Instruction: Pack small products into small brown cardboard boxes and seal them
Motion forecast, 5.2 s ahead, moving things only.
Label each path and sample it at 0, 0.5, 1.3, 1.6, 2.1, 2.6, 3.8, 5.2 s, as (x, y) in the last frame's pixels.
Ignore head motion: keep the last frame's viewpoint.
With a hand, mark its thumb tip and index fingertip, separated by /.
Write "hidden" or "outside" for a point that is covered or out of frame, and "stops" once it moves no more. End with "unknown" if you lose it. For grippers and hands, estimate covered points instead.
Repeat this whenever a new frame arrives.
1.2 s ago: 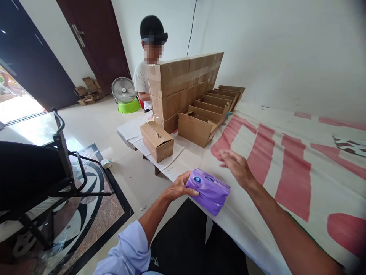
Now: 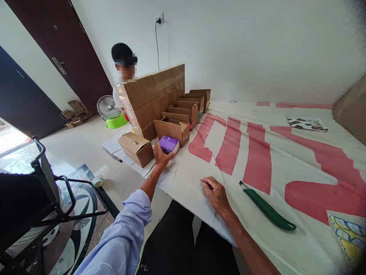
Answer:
purple tissue pack: (169, 144) (167, 145) (166, 145) (165, 145) (166, 144) (170, 138) stops
green utility knife: (268, 208) (268, 208) (268, 208) (268, 208) (268, 208) (268, 208) (255, 199) (261, 197)
left hand: (173, 153)/(159, 141) (171, 153)/(160, 143) (170, 154)/(159, 145) (169, 153)/(160, 144) (169, 152)/(161, 144) (173, 146)/(166, 139) (181, 178)/(183, 173) unknown
right hand: (202, 182)/(199, 183) (201, 182)/(198, 181) (182, 155)/(181, 147) (202, 181)/(198, 178) (207, 190)/(202, 190) (207, 190)/(203, 191) (252, 202)/(252, 195) (263, 204)/(265, 199)

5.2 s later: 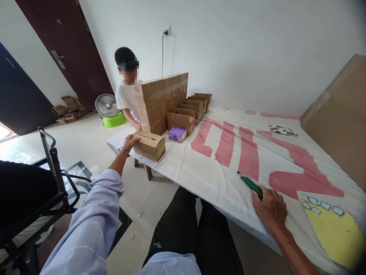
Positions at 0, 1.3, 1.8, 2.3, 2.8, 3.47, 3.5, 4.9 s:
green utility knife: (252, 186) (252, 187) (241, 164) (210, 158) (219, 159) (250, 163) (250, 163) (271, 201)
right hand: (254, 190)/(255, 186) (256, 192)/(256, 188) (247, 167)/(245, 174) (208, 157)/(207, 161) (220, 158)/(218, 162) (245, 162)/(247, 165) (244, 163)/(246, 166) (227, 170)/(224, 164)

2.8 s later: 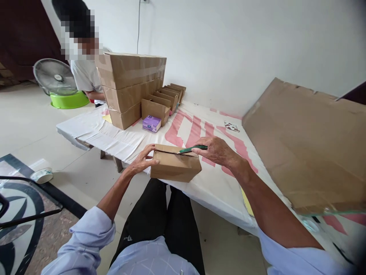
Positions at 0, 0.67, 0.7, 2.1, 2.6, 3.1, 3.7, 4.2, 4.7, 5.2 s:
green utility knife: (193, 149) (216, 152) (216, 152) (221, 179) stops
left hand: (159, 161)/(160, 151) (160, 161)/(161, 153) (160, 161)/(161, 153) (160, 164)/(160, 156) (159, 148)/(156, 154) (157, 147)/(159, 144) (159, 154)/(157, 161) (161, 157)/(164, 149) (162, 158)/(163, 146) (163, 161)/(162, 144)
right hand: (194, 148)/(191, 152) (212, 152)/(213, 154) (211, 152)/(212, 155) (198, 159)/(195, 153) (198, 161)/(194, 155) (200, 161)/(195, 155) (201, 174)/(199, 173) (198, 180)/(195, 180) (199, 178)/(195, 178) (194, 179)/(194, 182)

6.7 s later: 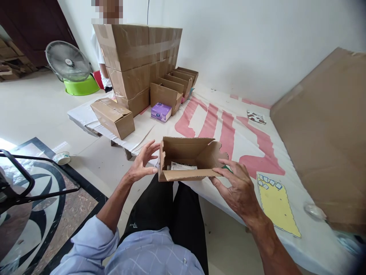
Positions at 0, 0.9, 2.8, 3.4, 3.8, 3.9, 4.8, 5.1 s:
small brown cardboard box: (189, 160) (188, 161) (178, 164) (192, 169) (192, 168) (186, 168) (199, 166) (197, 164)
left hand: (157, 170)/(155, 141) (168, 182)/(161, 144) (162, 179)/(162, 156) (167, 185)/(165, 148) (168, 187)/(163, 151) (166, 185)/(160, 151) (176, 185)/(170, 152) (178, 185)/(173, 158)
right hand: (214, 174)/(211, 170) (214, 166)/(214, 171) (186, 172)/(186, 179) (217, 170)/(216, 168) (229, 170)/(230, 171) (226, 171)/(233, 175) (249, 165)/(247, 163) (243, 166)/(239, 166)

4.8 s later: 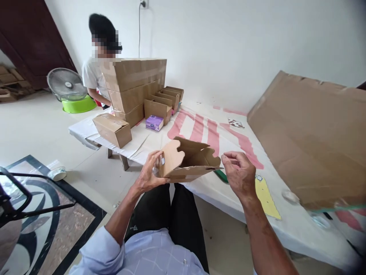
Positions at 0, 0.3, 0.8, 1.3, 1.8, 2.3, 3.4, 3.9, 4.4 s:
small white sticker label: (162, 161) (165, 161) (171, 159) (177, 159) (176, 159) (176, 159) hidden (187, 146) (209, 155)
left hand: (170, 180)/(164, 152) (172, 180)/(166, 157) (179, 179)/(170, 156) (186, 180)/(175, 155) (186, 180)/(176, 155) (188, 180)/(176, 155) (188, 180)/(177, 154) (180, 177)/(172, 154) (173, 173)/(165, 151)
right hand: (223, 156)/(223, 155) (217, 155)/(216, 157) (183, 161)/(181, 163) (178, 158)/(178, 155) (178, 157)/(179, 157) (181, 157)/(180, 161) (183, 156)/(177, 160) (187, 140)/(190, 148) (213, 150)/(210, 157)

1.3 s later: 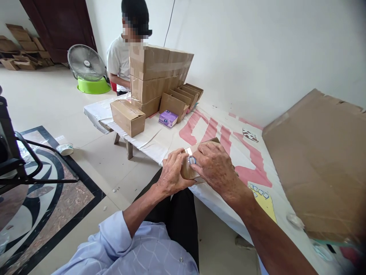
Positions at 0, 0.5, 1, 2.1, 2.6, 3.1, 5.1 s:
small white sticker label: (192, 160) (191, 160) (191, 160) hidden (213, 151) (237, 165) (261, 200)
left hand: (197, 183)/(191, 156) (197, 183)/(192, 157) (199, 183)/(192, 156) (199, 183)/(193, 156) (191, 179)/(187, 154) (185, 173)/(180, 150) unknown
right hand: (194, 160)/(194, 156) (194, 159)/(195, 159) (197, 160)/(195, 163) (200, 159)/(192, 161) (215, 144)/(215, 153) (246, 161)/(235, 166) (263, 202)/(258, 204)

